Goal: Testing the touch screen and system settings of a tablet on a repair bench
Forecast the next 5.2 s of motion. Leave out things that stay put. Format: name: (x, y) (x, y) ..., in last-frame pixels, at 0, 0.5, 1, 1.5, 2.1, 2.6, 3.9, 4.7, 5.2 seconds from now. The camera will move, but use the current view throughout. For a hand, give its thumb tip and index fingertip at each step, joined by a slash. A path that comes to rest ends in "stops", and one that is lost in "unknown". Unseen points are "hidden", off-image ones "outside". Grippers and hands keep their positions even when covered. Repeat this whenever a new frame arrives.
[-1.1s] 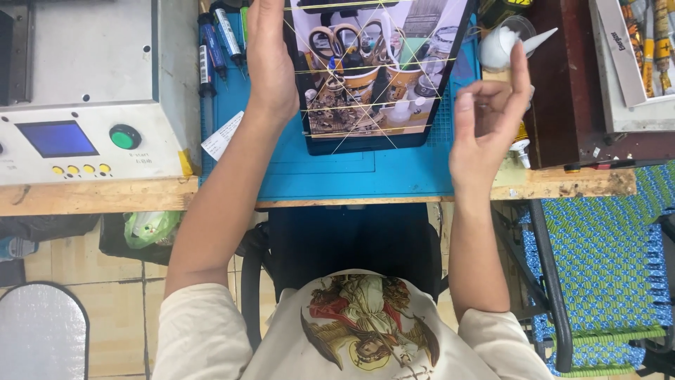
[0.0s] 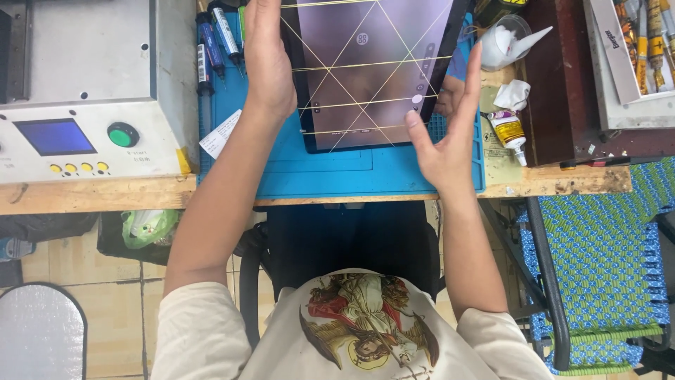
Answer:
black tablet wrapped in rubber bands: (372, 57) (372, 42) (367, 41) (368, 37) (370, 35) (370, 35) (366, 40) (367, 43) (371, 47)
right hand: (412, 109)/(479, 54) (485, 28)/outside (413, 97)/outside (419, 95)/outside (425, 92)/outside (423, 93)/outside (421, 93)/(432, 27) (516, 47)/(506, 48) (426, 62)/outside

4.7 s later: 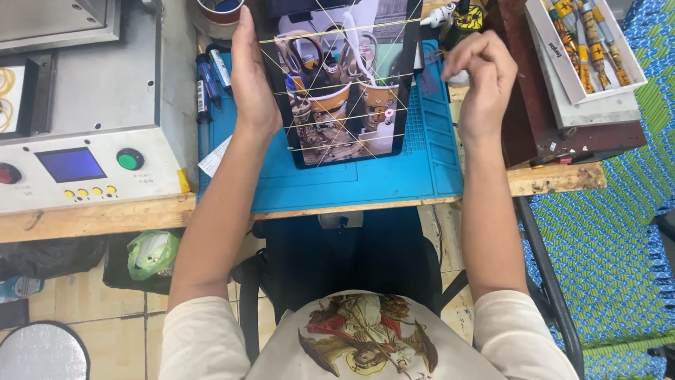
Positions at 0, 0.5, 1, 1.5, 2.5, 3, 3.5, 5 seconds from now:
black tablet wrapped in rubber bands: (343, 70) (343, 71) (342, 74) (342, 76) (341, 80) (339, 90) (338, 98) hidden
left hand: (241, 34)/(248, 4) (242, 34)/(255, 2) (242, 32)/(254, 0) (243, 27)/outside (245, 34)/(270, 9) unknown
right hand: (466, 63)/(458, 64) (392, 80)/(426, 18) (436, 57)/(447, 14) (436, 54)/(446, 37) (399, 66)/(412, 31) unknown

